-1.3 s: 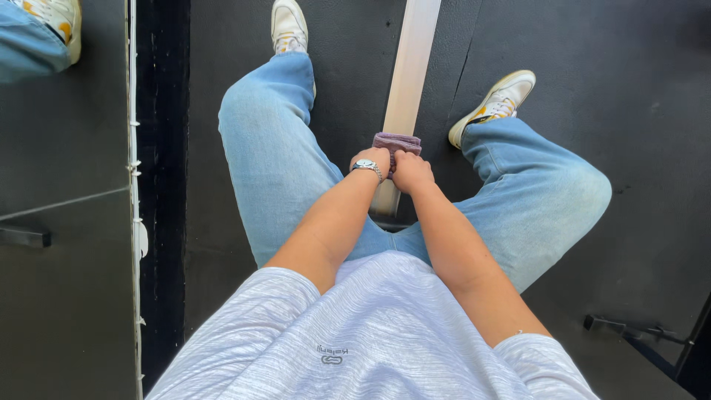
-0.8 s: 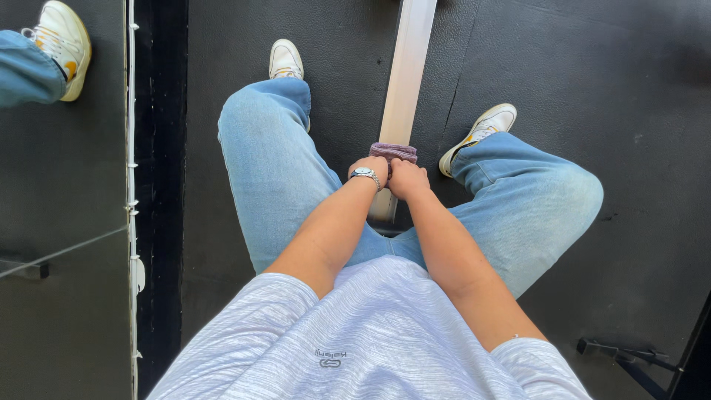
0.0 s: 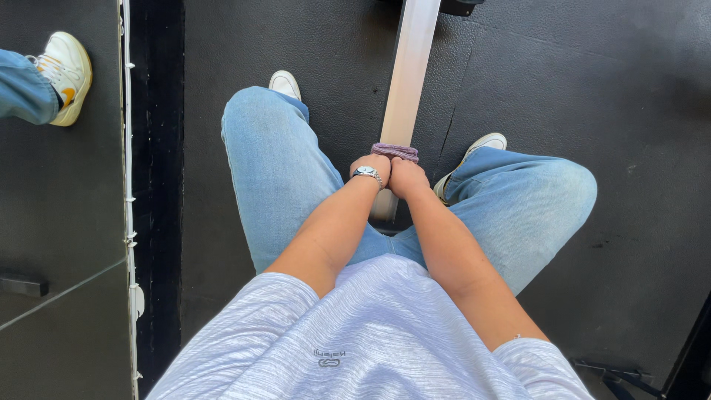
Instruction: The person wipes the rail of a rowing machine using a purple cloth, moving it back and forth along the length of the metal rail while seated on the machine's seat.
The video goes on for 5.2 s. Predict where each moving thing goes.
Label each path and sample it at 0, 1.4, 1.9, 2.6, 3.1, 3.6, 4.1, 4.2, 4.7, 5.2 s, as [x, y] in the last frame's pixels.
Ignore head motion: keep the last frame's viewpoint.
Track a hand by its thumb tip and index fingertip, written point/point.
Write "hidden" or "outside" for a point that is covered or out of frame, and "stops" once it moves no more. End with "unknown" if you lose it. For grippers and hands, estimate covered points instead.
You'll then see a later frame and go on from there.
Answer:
purple cloth: [394, 158] [412, 70] [418, 34] outside outside outside [433, 26] [429, 29] [409, 125] [390, 208]
left hand: [380, 168]/[379, 173] [397, 77]/[396, 87] [403, 40]/[404, 54] outside/[412, 8] outside outside unknown
right hand: [392, 173]/[394, 171] [414, 78]/[416, 83] [420, 41]/[422, 44] outside/[432, 0] outside outside [445, 28]/[445, 28] [438, 39]/[439, 37] [411, 136]/[417, 137] [391, 220]/[397, 222]

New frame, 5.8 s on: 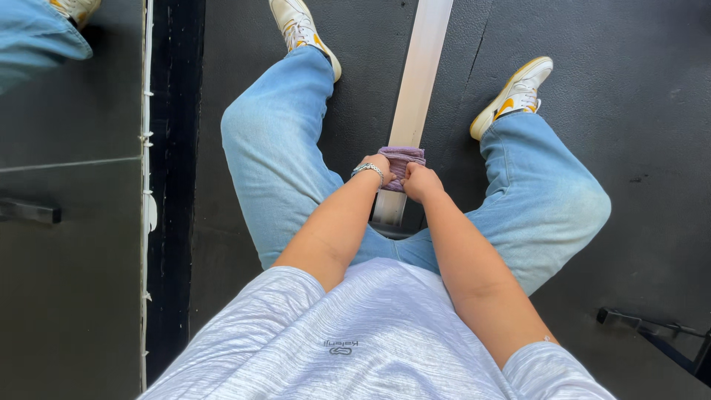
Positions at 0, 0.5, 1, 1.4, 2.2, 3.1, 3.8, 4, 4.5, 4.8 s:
purple cloth: [400, 168] [400, 185] [396, 190] [391, 204] [396, 184] [405, 135] [416, 74] [418, 59] [431, 7] outside
left hand: [394, 175]/[387, 173] [392, 191]/[384, 185] [384, 197]/[376, 184] [379, 205]/[372, 196] [387, 188]/[387, 185] [396, 137]/[395, 139] [412, 80]/[404, 86] [411, 66]/[406, 72] [420, 17]/[418, 25] [422, 4]/[420, 11]
right hand: [401, 181]/[407, 181] [406, 199]/[406, 199] [402, 200]/[405, 195] [396, 208]/[401, 205] [396, 202]/[398, 195] [408, 145]/[409, 145] [417, 84]/[420, 83] [422, 61]/[423, 65] outside/[436, 8] outside

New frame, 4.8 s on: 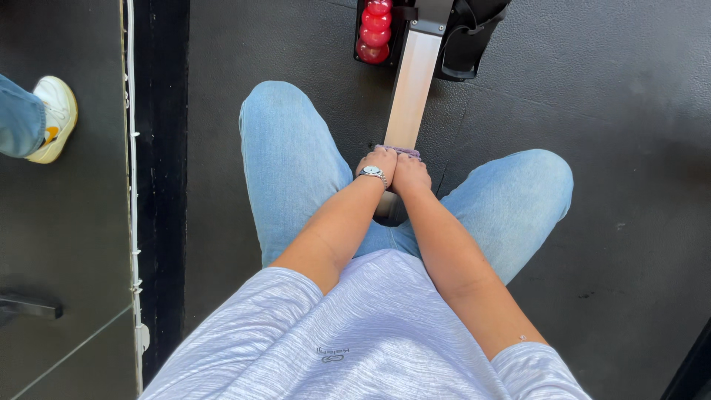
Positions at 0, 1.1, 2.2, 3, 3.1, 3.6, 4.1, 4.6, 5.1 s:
purple cloth: [398, 154] [420, 89] [424, 50] [425, 59] [427, 59] [429, 61] [400, 165] [381, 230] [369, 271]
left hand: [387, 157]/[387, 155] [406, 94]/[405, 96] [413, 55]/[411, 62] [414, 60]/[413, 67] [416, 58]/[415, 65] [418, 81]/[419, 58] [395, 176]/[391, 164] [371, 242]/[373, 232] [361, 291]/[363, 277]
right hand: [401, 162]/[400, 164] [421, 93]/[421, 98] [431, 48]/[425, 57] [424, 48]/[426, 61] [426, 57]/[428, 65] [427, 84]/[433, 68] [400, 183]/[403, 173] [381, 246]/[387, 230] [371, 284]/[374, 262]

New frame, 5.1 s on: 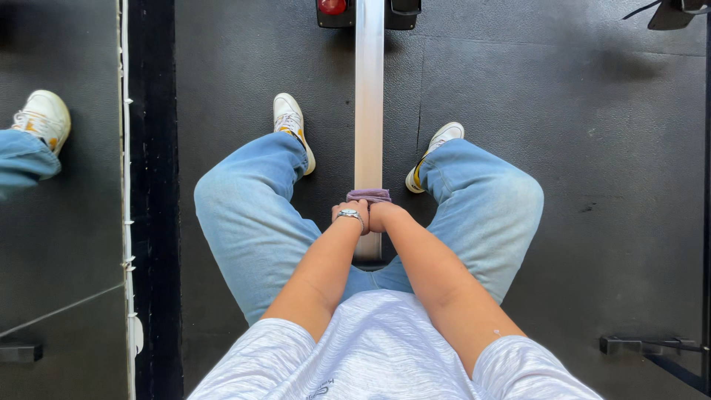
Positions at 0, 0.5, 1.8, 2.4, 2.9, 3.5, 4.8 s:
purple cloth: [368, 201] [372, 232] [375, 283] [371, 273] [370, 276] [371, 241] [382, 90]
left hand: [363, 214]/[363, 208] [372, 261]/[366, 237] [381, 288]/[370, 281] [370, 287]/[363, 283] [373, 276]/[366, 274] [377, 230]/[370, 233] [387, 68]/[383, 86]
right hand: [373, 215]/[371, 199] [372, 258]/[367, 239] [378, 288]/[382, 296] [374, 262]/[371, 269] [375, 266]/[371, 274] [373, 236]/[370, 242] [388, 88]/[386, 99]

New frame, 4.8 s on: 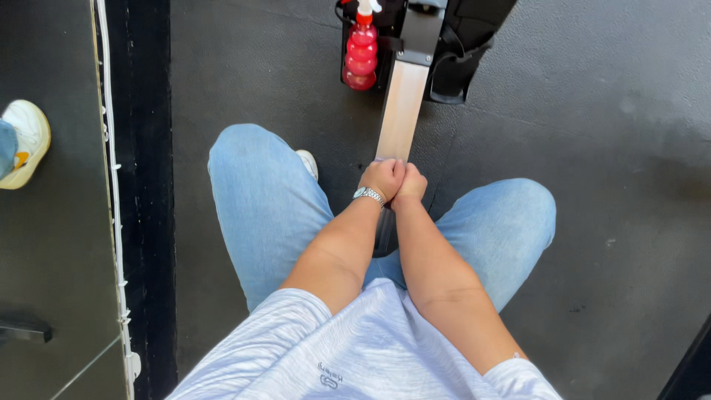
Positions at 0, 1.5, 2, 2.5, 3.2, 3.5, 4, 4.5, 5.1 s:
purple cloth: [393, 170] [414, 73] [413, 75] [406, 146] [388, 199] [387, 183] [388, 184] [393, 196] [369, 256]
left hand: [403, 157]/[395, 169] [427, 46]/[417, 63] [407, 110]/[410, 90] [398, 186]/[400, 165] [375, 231]/[380, 212] [371, 207]/[377, 182] [384, 170]/[383, 160] [391, 186]/[387, 175] [371, 245]/[367, 238]
right hand: [401, 166]/[397, 170] [428, 59]/[427, 63] [421, 115]/[420, 88] [410, 175]/[409, 169] [378, 233]/[389, 212] [384, 217]/[389, 192] [403, 186]/[403, 165] [405, 186]/[402, 174] [387, 243]/[378, 238]

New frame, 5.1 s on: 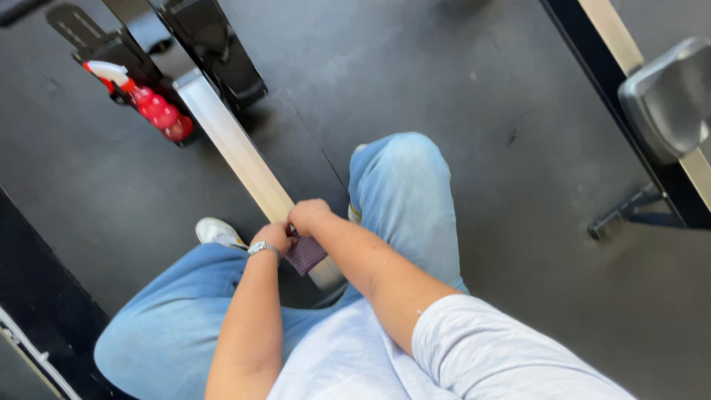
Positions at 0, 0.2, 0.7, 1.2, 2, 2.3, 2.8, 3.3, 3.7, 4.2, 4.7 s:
purple cloth: [302, 249] [313, 271] [320, 274] [345, 308] [348, 313] [343, 314] [341, 307] [319, 284] [317, 265] [339, 299] [362, 328]
left hand: [296, 240]/[292, 239] [306, 261]/[300, 258] [320, 285]/[311, 279] [347, 322]/[335, 312] [344, 319]/[333, 314] [332, 313]/[326, 309] [325, 298]/[320, 286] [308, 269]/[304, 272] [318, 271]/[305, 260] [337, 309]/[331, 301] [349, 333]/[347, 323]
right hand: [299, 225]/[293, 229] [309, 246]/[305, 250] [329, 282]/[325, 279] [354, 320]/[349, 315] [358, 310]/[352, 305] [347, 306]/[346, 299] [337, 291]/[339, 281] [306, 277]/[317, 266] [309, 285]/[316, 269] [339, 328]/[345, 316] [368, 323]/[362, 305]

